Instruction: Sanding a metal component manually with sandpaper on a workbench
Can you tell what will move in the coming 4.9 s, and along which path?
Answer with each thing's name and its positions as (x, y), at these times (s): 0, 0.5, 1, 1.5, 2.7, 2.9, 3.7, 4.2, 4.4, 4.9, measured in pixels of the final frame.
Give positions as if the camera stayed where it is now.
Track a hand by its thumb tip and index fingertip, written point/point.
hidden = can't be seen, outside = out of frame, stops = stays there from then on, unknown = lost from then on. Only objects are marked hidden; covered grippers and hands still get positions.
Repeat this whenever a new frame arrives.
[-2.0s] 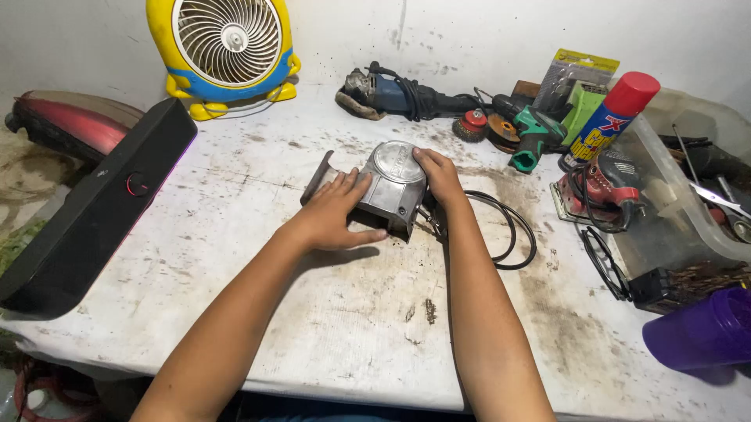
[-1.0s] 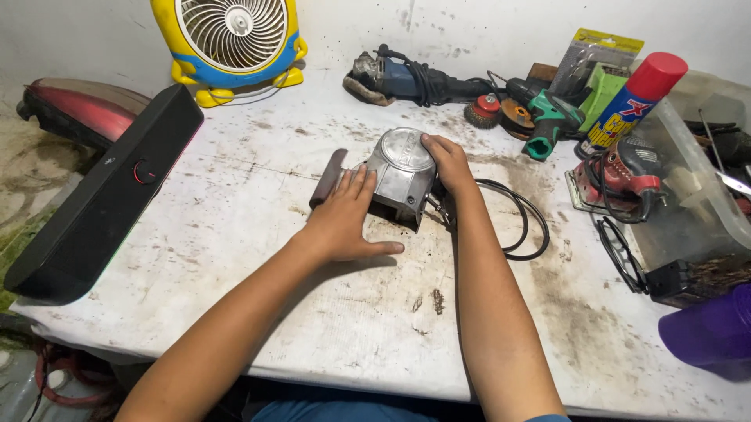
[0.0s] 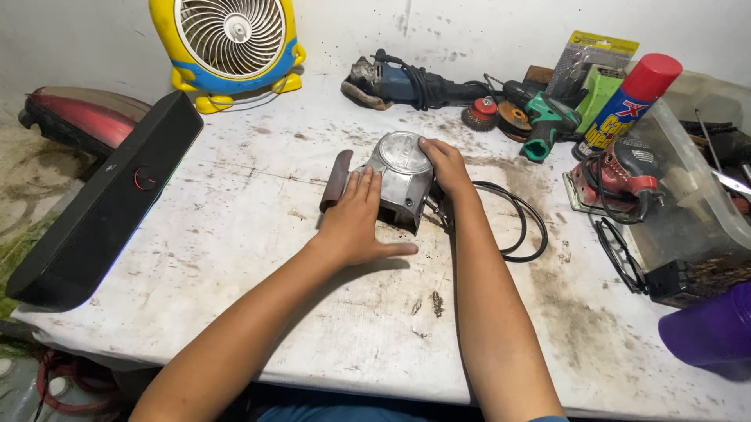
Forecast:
curled sandpaper sheet: (340, 182) (349, 176) (355, 175) (344, 175) (353, 163) (354, 156) (356, 122) (345, 185) (339, 164) (338, 163)
left hand: (419, 253)/(375, 176) (441, 228)/(382, 173) (442, 220)/(382, 171) (431, 218)/(377, 169) (427, 188)/(379, 153) (426, 183)/(378, 149) (422, 153)/(392, 129) (424, 241)/(380, 180) (412, 198)/(374, 158) (414, 199)/(372, 157)

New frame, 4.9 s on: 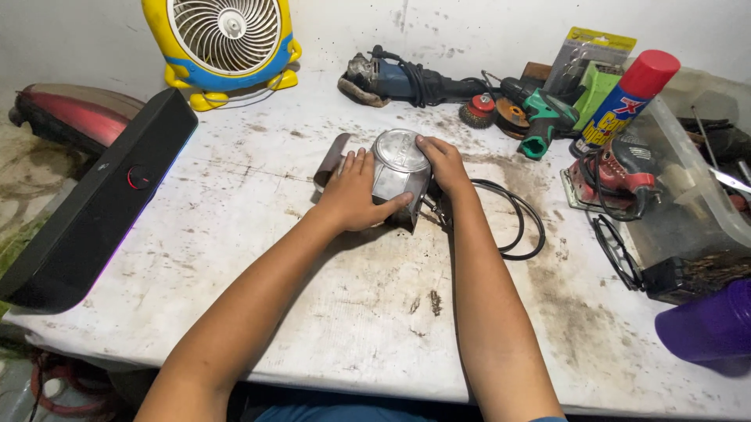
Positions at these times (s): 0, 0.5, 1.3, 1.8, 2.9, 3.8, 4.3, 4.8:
silver metal engine cover: (397, 176) (398, 176) (393, 161) (396, 167) (397, 164) (397, 166) (397, 173) (395, 177)
curled sandpaper sheet: (334, 162) (340, 164) (386, 183) (371, 187) (377, 180) (372, 182) (345, 172) (336, 178)
left hand: (412, 198)/(369, 155) (411, 220)/(377, 159) (405, 246)/(420, 193) (405, 237)/(404, 189) (426, 241)/(398, 177) (422, 249)/(399, 178) (421, 220)/(381, 159) (418, 205)/(363, 165)

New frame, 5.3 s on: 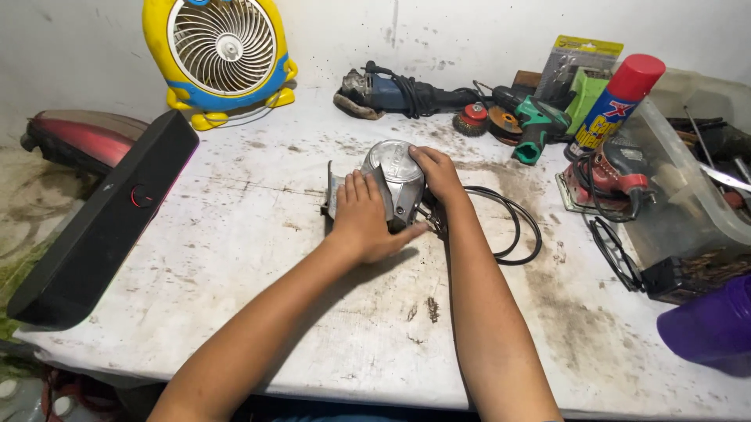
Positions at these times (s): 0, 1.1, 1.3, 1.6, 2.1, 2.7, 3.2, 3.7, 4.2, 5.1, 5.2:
curled sandpaper sheet: (346, 191) (335, 179) (331, 185) (329, 181) (328, 175) (330, 180) (330, 177) (332, 177) (332, 185) (333, 201) (337, 191)
left hand: (433, 229)/(368, 179) (421, 192)/(360, 165) (421, 209)/(359, 171) (417, 183)/(355, 164) (424, 166)/(356, 162) (415, 191)/(358, 168) (405, 203)/(362, 168) (415, 210)/(365, 166) (394, 248)/(372, 185) (393, 271)/(363, 196) (400, 259)/(371, 187)

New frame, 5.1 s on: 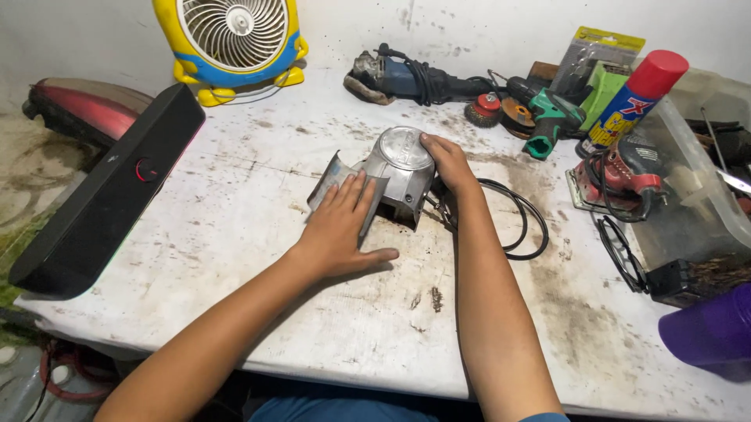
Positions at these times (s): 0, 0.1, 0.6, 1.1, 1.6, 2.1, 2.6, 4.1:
silver metal engine cover: (400, 175) (400, 175) (401, 174) (401, 174) (403, 175) (403, 174) (390, 176) (376, 182)
curled sandpaper sheet: (340, 186) (345, 176) (344, 167) (336, 167) (338, 168) (350, 180) (329, 152) (327, 134)
left hand: (398, 261)/(371, 183) (406, 249)/(379, 175) (414, 232)/(381, 167) (417, 189)/(370, 153) (424, 196)/(372, 156) (429, 240)/(379, 177) (308, 135)/(326, 135) (304, 129)/(326, 126)
right hand: (415, 137)/(414, 137) (416, 137)/(415, 137) (418, 136)/(417, 136) (418, 138)/(417, 137) (420, 137)/(418, 136) (419, 138)/(417, 137) (417, 136)/(416, 135) (358, 149)/(361, 96)

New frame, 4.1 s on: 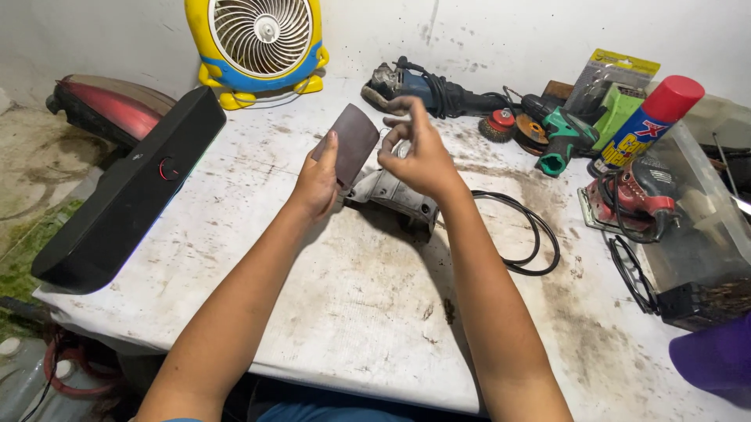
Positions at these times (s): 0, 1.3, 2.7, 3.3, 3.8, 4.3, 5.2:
silver metal engine cover: (395, 196) (395, 196) (419, 185) (417, 185) (417, 184) (409, 187) (435, 188)
curled sandpaper sheet: (350, 144) (337, 155) (364, 172) (366, 187) (363, 186) (336, 199) (371, 184)
left hand: (329, 139)/(349, 136) (357, 159)/(362, 152) (448, 205)/(390, 164) (452, 254)/(394, 184) (451, 242)/(390, 179) (391, 241)/(368, 199) (391, 216)/(402, 194)
right hand: (381, 160)/(387, 110) (416, 130)/(441, 100) (435, 149)/(428, 149) (438, 147)/(429, 147) (440, 145)/(433, 145) (434, 148)/(429, 147) (477, 148)/(460, 142)

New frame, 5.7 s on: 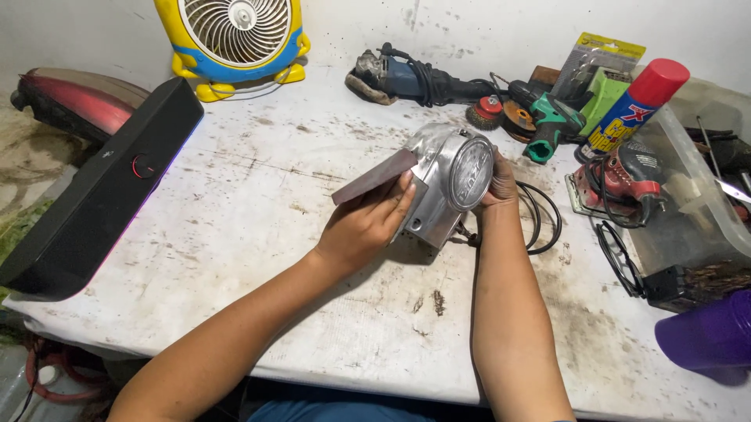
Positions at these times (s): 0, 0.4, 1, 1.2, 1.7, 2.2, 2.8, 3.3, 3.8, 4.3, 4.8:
silver metal engine cover: (444, 185) (430, 179) (421, 175) (420, 175) (430, 180) (418, 174) (403, 179) (400, 179) (391, 164) (381, 168) (388, 165)
curled sandpaper sheet: (375, 178) (356, 168) (347, 164) (347, 164) (356, 172) (341, 165) (330, 164) (354, 183) (400, 164) (394, 163) (423, 161)
left hand: (397, 210)/(417, 188) (378, 202)/(397, 179) (369, 200)/(388, 173) (370, 198)/(387, 173) (377, 211)/(395, 186) (367, 201)/(383, 176) (359, 206)/(367, 170) (378, 233)/(399, 203) (439, 222)/(436, 182) (430, 232)/(419, 204) (453, 214)/(441, 179)
right hand: (489, 145)/(472, 142) (474, 137)/(461, 135) (456, 141)/(448, 139) (461, 151)/(456, 148) (474, 137)/(462, 135) (456, 142)/(452, 141) (429, 141)/(430, 141) (418, 142)/(421, 136) (422, 133)/(419, 128) (403, 126)/(411, 153) (451, 135)/(443, 137)

